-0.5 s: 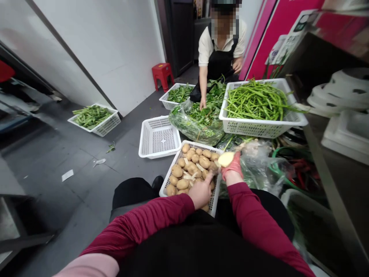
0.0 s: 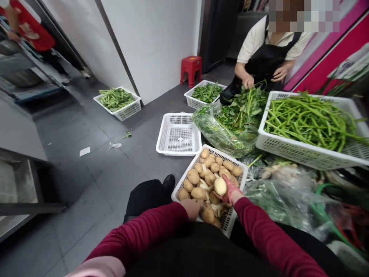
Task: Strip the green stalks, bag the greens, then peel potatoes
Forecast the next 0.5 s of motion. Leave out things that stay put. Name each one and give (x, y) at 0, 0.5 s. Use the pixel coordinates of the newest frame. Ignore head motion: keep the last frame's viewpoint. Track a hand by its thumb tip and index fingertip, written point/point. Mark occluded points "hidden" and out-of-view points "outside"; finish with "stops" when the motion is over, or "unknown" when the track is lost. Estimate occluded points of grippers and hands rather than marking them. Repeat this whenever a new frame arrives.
metal vegetable peeler: (203, 206) (202, 189)
small oval potato: (220, 186) (187, 142)
left hand: (196, 214)/(199, 206) (193, 198)/(199, 193)
right hand: (221, 174)/(222, 178) (192, 150)/(193, 149)

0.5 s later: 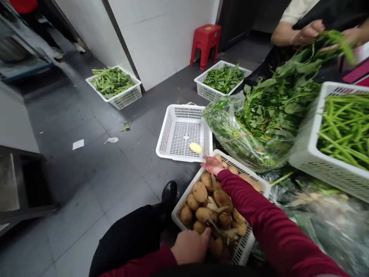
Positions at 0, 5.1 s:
small oval potato: (195, 148) (198, 139)
left hand: (203, 242)/(209, 229) (266, 216)/(258, 213)

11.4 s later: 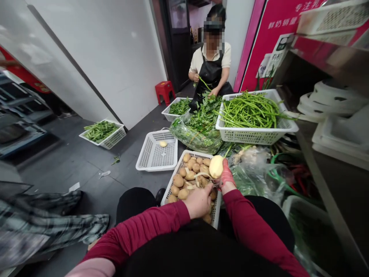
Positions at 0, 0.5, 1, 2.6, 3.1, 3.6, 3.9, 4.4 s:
metal vegetable peeler: (214, 187) (211, 179) (201, 178) (209, 179) (203, 171) (207, 181) (210, 187) (201, 166)
left hand: (208, 193)/(212, 180) (209, 190)/(209, 175) (202, 183)/(204, 170) (206, 189)/(209, 177) (203, 183)/(204, 171) (200, 171)/(202, 160) (207, 193)/(213, 181) (203, 177)/(202, 165)
right hand: (223, 159)/(214, 162) (231, 162)/(223, 163) (226, 159)/(220, 158) unknown

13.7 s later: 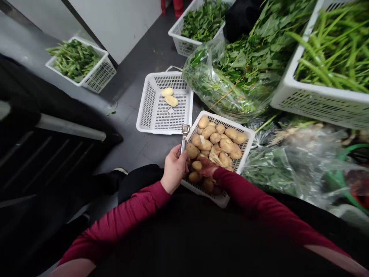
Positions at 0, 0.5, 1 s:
metal vegetable peeler: (184, 140) (226, 175) (231, 167)
brown potato: (197, 165) (250, 191) (247, 201)
left hand: (188, 150)/(187, 145) (217, 168)/(221, 165) (228, 163)/(227, 164)
right hand: (204, 159)/(206, 155) (247, 202)/(247, 180) (252, 201)/(257, 189)

